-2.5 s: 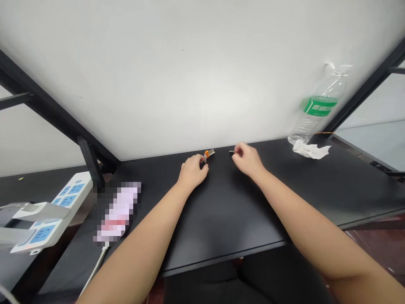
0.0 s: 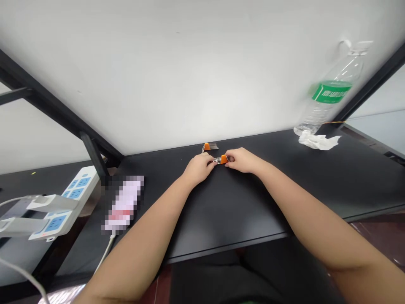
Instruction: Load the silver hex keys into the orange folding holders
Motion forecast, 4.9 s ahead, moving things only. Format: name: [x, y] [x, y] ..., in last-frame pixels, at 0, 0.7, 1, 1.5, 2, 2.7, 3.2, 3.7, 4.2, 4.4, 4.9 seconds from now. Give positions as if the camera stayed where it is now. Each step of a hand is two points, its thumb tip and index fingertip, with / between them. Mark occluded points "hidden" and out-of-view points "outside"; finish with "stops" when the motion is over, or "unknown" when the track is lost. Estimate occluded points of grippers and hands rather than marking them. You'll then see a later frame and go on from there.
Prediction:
right hand: [227, 165]/[230, 163] [228, 163]/[230, 167] [229, 166]/[225, 161] [227, 164]/[231, 168] [226, 163]/[225, 164] [227, 167]/[222, 164] [229, 164]/[223, 159] [228, 167]/[229, 171] stops

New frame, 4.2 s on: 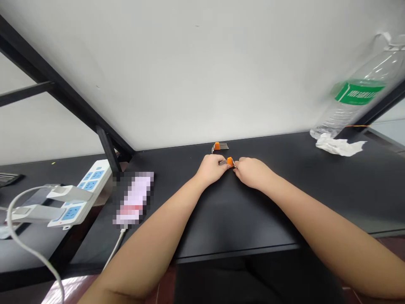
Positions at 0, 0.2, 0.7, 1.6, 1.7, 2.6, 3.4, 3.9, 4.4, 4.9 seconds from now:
orange hex key holder with silver keys: [218, 146] [218, 146] [218, 146] [218, 146] [218, 146] [218, 144] [218, 151] [217, 161] [215, 163] [220, 158]
orange hex key holder with silver keys: [230, 162] [230, 162] [231, 162] [231, 164] [231, 163] [241, 145] stops
left hand: [230, 165]/[225, 170] [230, 165]/[226, 170] [230, 165]/[227, 168] [230, 169]/[230, 163] [228, 169]/[230, 162] [215, 148]/[219, 139] [216, 149]/[218, 152] [216, 156]/[217, 157] [215, 167]/[220, 161] [217, 161]/[217, 163]
right hand: [235, 169]/[239, 172] [235, 167]/[240, 172] [237, 167]/[240, 170] [242, 171]/[237, 166] [244, 167]/[238, 163] [243, 148]/[242, 146] [242, 147]/[241, 149] [243, 148]/[242, 149] [224, 167]/[222, 167] [227, 163]/[225, 162]

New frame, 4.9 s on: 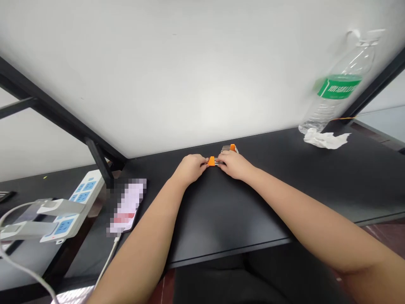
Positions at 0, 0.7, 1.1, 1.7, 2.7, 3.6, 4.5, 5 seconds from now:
orange hex key holder with silver keys: [212, 161] [214, 169] [216, 169] [215, 168] stops
left hand: [209, 165]/[209, 167] [211, 167]/[211, 170] [217, 168]/[218, 170] [216, 170]/[217, 174] [214, 165]/[212, 164] [216, 161]/[218, 160] [217, 162]/[211, 148] [215, 163]/[212, 151]
right hand: [219, 166]/[216, 166] [220, 172]/[218, 163] [220, 173]/[220, 169] [221, 170]/[225, 172] [222, 163]/[224, 168] [219, 162]/[216, 164] [222, 159]/[218, 163] [221, 168]/[219, 171]

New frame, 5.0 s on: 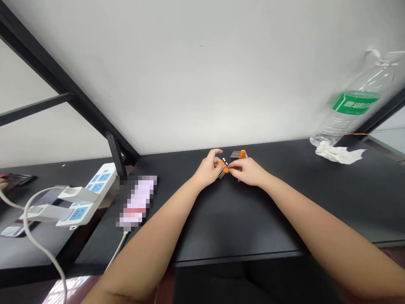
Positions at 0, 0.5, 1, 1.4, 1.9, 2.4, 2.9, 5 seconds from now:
orange hex key holder with silver keys: [223, 167] [224, 174] [220, 173] [223, 174] [224, 176] [222, 179] [217, 181] [216, 175]
left hand: [225, 165]/[222, 153] [226, 174]/[228, 165] [223, 175]/[223, 167] [225, 178]/[228, 170] [226, 181]/[229, 172] [222, 183]/[227, 174] [220, 183]/[224, 178] [221, 176]/[221, 167]
right hand: [230, 171]/[228, 173] [236, 168]/[235, 171] [237, 166]/[239, 168] [233, 180]/[228, 176] [233, 179]/[232, 178] [238, 179]/[235, 179] [243, 174]/[242, 174] unknown

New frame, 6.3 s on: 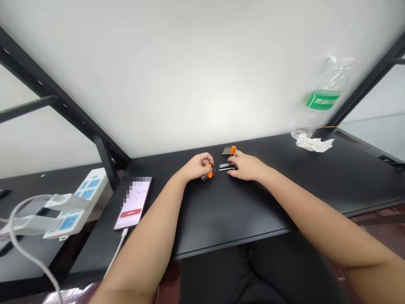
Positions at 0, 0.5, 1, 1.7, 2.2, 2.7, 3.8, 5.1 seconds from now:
orange hex key holder with silver keys: [209, 172] [206, 164] [201, 162] [206, 163] [216, 160] [212, 158] [221, 161] [215, 160]
left hand: [211, 171]/[211, 165] [203, 158]/[203, 155] [221, 174]/[220, 173] [208, 165]/[203, 162] [221, 163]/[218, 158] [216, 162]/[214, 156] [224, 165]/[224, 160] [217, 164]/[217, 159]
right hand: [229, 171]/[229, 164] [232, 170]/[227, 169] [229, 172]/[227, 172] [225, 173]/[226, 170] [226, 163]/[220, 161] [236, 172]/[241, 176] [226, 168]/[225, 167] [233, 169]/[226, 167]

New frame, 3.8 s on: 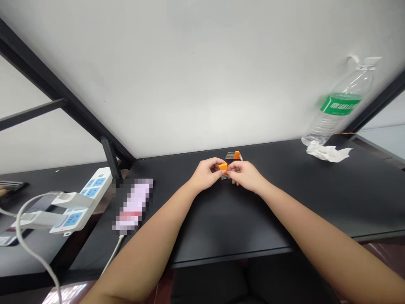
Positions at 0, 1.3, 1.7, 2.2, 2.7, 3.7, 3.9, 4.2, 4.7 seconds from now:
left hand: [226, 172]/[226, 166] [218, 170]/[220, 165] [225, 172]/[225, 167] [225, 174]/[227, 172] [223, 174]/[225, 171] [219, 171]/[220, 167] [219, 172]/[220, 167] [221, 172]/[222, 168] [216, 171]/[219, 167]
right hand: [228, 175]/[227, 174] [235, 177]/[228, 173] [228, 174]/[227, 172] [231, 178]/[228, 178] [235, 179]/[232, 177] [238, 178]/[231, 175] [237, 178]/[231, 175] [229, 175]/[228, 172] [239, 178]/[235, 177]

